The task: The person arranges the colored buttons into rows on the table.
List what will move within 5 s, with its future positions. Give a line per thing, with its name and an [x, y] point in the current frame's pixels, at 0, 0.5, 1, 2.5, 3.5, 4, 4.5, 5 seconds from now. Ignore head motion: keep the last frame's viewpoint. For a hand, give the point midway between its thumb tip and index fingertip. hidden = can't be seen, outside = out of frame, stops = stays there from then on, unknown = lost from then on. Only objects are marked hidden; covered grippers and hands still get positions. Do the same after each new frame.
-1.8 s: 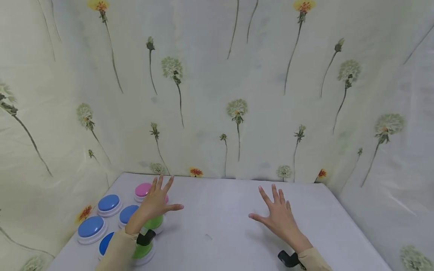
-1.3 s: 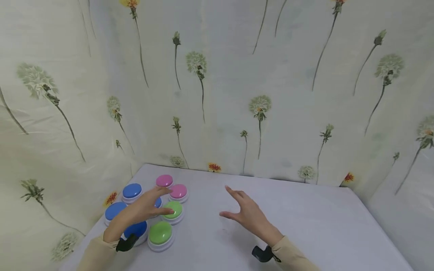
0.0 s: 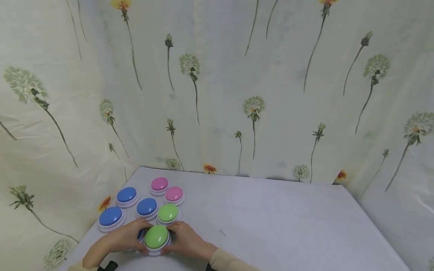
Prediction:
green button: [157, 239] [162, 237] [181, 225] [215, 197] stops
left hand: [164, 237] [169, 234] [187, 222] [220, 198] [220, 199] [220, 197] [217, 195] [216, 193]
right hand: [171, 236] [176, 234] [195, 223] [228, 197] [228, 198] [227, 198] [231, 196] [230, 195]

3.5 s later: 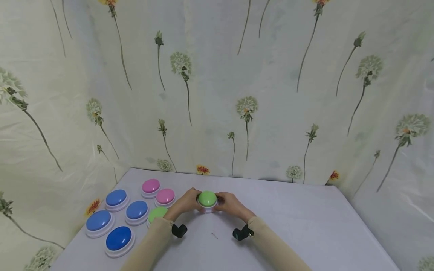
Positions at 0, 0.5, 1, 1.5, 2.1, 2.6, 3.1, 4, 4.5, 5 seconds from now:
left hand: [213, 200] [212, 199] [210, 197] [208, 195] [199, 199] [180, 203] [166, 203] [168, 214] stops
right hand: [221, 200] [220, 200] [224, 198] [223, 197] [212, 199] [198, 203] [188, 207] [177, 214] [171, 214] [171, 215]

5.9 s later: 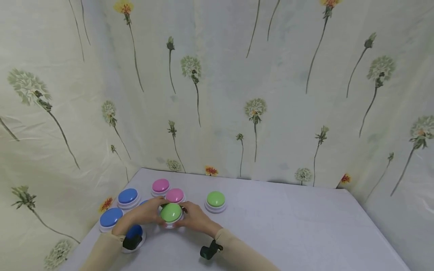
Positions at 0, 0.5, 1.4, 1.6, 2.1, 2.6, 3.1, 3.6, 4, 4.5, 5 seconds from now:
green button: [172, 214] [185, 213] [222, 218] [228, 219] [238, 209] [242, 204] stops
left hand: [180, 211] [194, 211] [229, 217] [235, 217] [245, 208] [248, 204] [247, 204] [247, 206] [247, 203] [241, 198] [234, 196]
right hand: [184, 212] [196, 212] [233, 219] [238, 218] [249, 209] [252, 205] [252, 205] [251, 207] [252, 205] [256, 198] [250, 199]

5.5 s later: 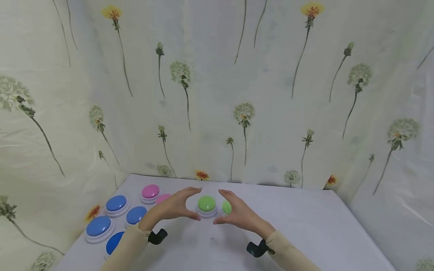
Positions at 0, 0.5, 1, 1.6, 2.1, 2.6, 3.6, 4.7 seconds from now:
dark blue button: [116, 245] [116, 245] [116, 245] [116, 245] [119, 244] [118, 245] [126, 243] [187, 235]
left hand: [211, 201] [196, 213] [163, 228] [127, 240] [127, 241] [126, 242] [135, 241] [195, 234]
right hand: [224, 202] [215, 208] [197, 218] [172, 241] [145, 243] [137, 240] [145, 239] [202, 232]

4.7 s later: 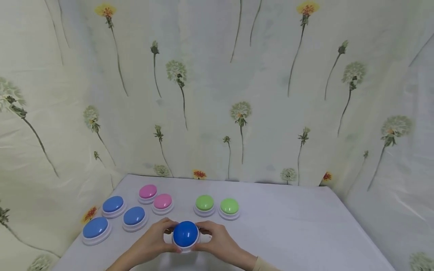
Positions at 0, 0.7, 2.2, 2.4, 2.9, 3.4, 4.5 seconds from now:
dark blue button: [185, 235] [236, 239] [258, 210] stops
left hand: [193, 234] [240, 237] [260, 208] [260, 208] [259, 207] [246, 208] [190, 228]
right hand: [200, 231] [249, 236] [268, 209] [268, 209] [265, 207] [255, 208] [203, 226]

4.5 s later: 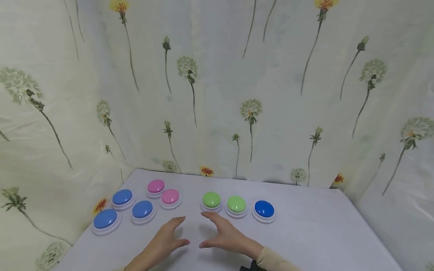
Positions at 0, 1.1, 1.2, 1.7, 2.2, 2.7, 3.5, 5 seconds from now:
light blue button: [142, 211] [143, 210] [143, 211] [143, 210] [144, 215] [148, 223] [184, 227] [286, 245]
left hand: [197, 225] [152, 212] [152, 210] [152, 209] [152, 215] [157, 221] [193, 226] [289, 241]
right hand: [210, 224] [168, 224] [166, 222] [163, 220] [163, 218] [162, 220] [197, 224] [295, 244]

